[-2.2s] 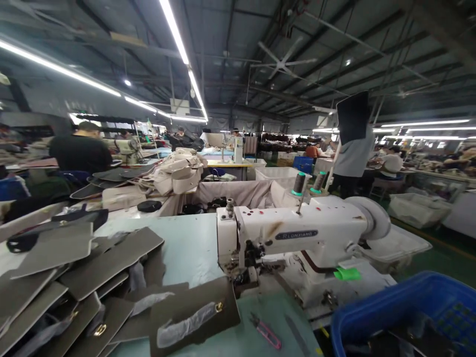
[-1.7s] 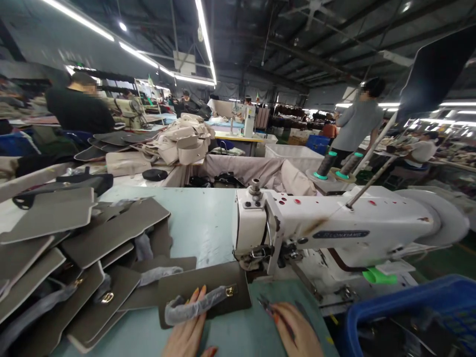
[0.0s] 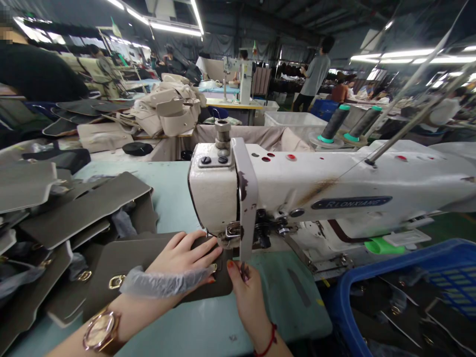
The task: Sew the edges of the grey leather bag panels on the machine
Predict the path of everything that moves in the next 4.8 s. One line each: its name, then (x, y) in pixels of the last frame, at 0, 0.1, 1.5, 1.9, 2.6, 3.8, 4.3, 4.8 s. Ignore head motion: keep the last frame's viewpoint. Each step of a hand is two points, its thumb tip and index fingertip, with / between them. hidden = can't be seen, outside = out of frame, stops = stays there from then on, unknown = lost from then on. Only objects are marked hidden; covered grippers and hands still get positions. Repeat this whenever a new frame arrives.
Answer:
grey leather bag panel with plastic-wrapped handle: (160, 270) (159, 270) (171, 262) (174, 264) (170, 266) (170, 256) (181, 249) (182, 251)
pink thread snips: (243, 272) (243, 272) hidden (254, 275) (247, 277) (248, 265) (248, 256) (249, 251)
left hand: (213, 272)/(221, 249) (213, 274)/(221, 249) (215, 262)/(217, 245) stops
right hand: (229, 262)/(231, 282) (230, 261)/(231, 282) (231, 254)/(226, 268) (236, 270)/(234, 283) (229, 269)/(225, 290) (230, 255)/(232, 279) (227, 248)/(230, 273) (220, 251)/(229, 271)

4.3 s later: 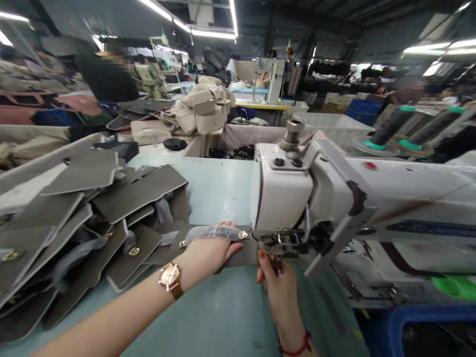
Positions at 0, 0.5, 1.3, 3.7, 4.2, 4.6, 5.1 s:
grey leather bag panel with plastic-wrapped handle: (214, 245) (216, 247) (213, 248) (212, 245) (207, 255) (223, 296) (226, 293)
pink thread snips: (277, 264) (274, 262) (274, 263) (281, 279) (278, 290) (286, 285) (267, 271)
left hand: (240, 242)/(235, 238) (230, 283)/(231, 279) (243, 255)/(257, 261) (253, 244)/(242, 263) (254, 244)/(249, 262) (255, 247)/(264, 268) (246, 242)/(248, 237)
right hand: (259, 252)/(260, 279) (254, 254)/(260, 277) (259, 252)/(263, 279) (264, 266)/(262, 285) (259, 278)/(255, 294) (268, 277)/(267, 296) (254, 260)/(249, 276)

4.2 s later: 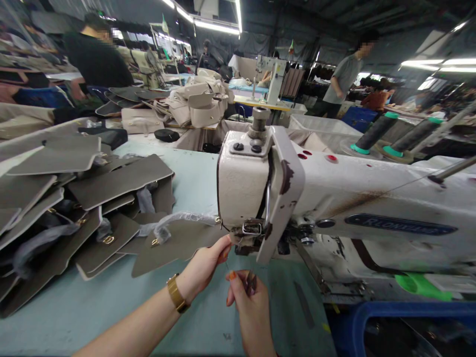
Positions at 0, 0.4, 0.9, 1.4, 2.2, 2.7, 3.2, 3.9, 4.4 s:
grey leather bag panel with plastic-wrapped handle: (182, 245) (195, 286) (195, 282) (187, 288) (222, 296) (220, 311) (221, 310) (219, 296) (220, 279)
pink thread snips: (251, 283) (259, 278) (242, 263) (239, 264) (254, 276) (253, 304) (255, 304) (254, 279) hidden
left hand: (232, 237)/(225, 255) (233, 240)/(241, 261) (220, 234)/(224, 228) (236, 241)/(242, 238) (208, 251)/(215, 234) (226, 274)/(232, 259) (225, 280)/(232, 260) (232, 255)/(237, 244) (234, 243)/(241, 231)
right hand: (233, 270)/(228, 286) (242, 269)/(240, 288) (230, 252)/(223, 268) (225, 252)/(227, 272) (236, 275)/(245, 291) (235, 291)/(230, 308) (238, 289)/(241, 315) (237, 266)/(235, 287) (239, 253)/(232, 267)

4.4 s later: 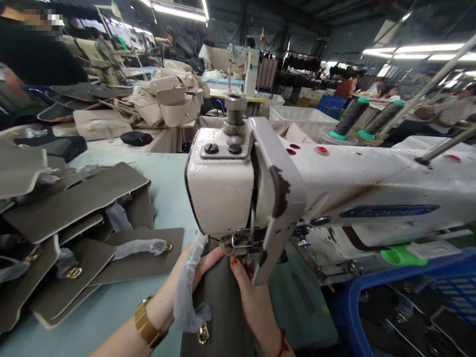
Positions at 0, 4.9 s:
grey leather bag panel with plastic-wrapped handle: (216, 293) (208, 268)
left hand: (226, 250)/(233, 235) (223, 238)/(231, 231)
right hand: (234, 258)/(228, 275) (227, 266)/(229, 285)

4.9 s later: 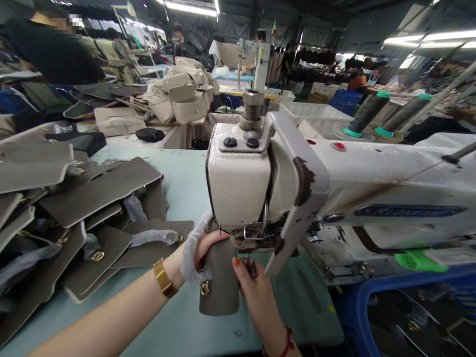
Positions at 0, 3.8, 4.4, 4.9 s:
grey leather bag panel with plastic-wrapped handle: (217, 260) (223, 249) (218, 253) (217, 254)
pink thread snips: (251, 268) hidden (257, 276) (261, 273)
right hand: (235, 259)/(236, 277) (242, 254)/(238, 261) (236, 267)/(237, 293) (244, 263)/(235, 296)

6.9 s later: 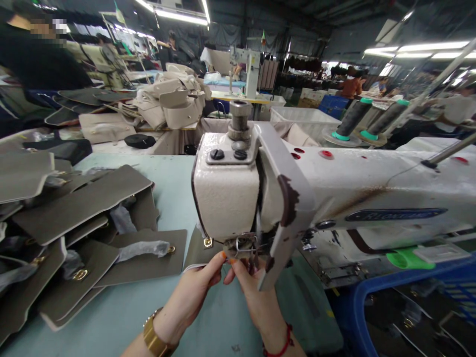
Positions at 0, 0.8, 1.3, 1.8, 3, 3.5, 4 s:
grey leather bag panel with plastic-wrapped handle: (202, 248) (195, 243) (194, 249) (180, 245) (168, 267) (169, 253) (168, 250)
pink thread snips: (254, 265) (254, 285) (254, 279) (240, 266) (252, 288) hidden hidden
left hand: (225, 252)/(225, 271) (227, 255)/(228, 256) (181, 291)/(179, 270) (212, 273)/(221, 245) unknown
right hand: (233, 256)/(229, 282) (233, 280)/(228, 284) (239, 262)/(231, 281) (227, 254)/(227, 276) (235, 274)/(224, 305) (235, 256)/(227, 289) (236, 249)/(220, 267)

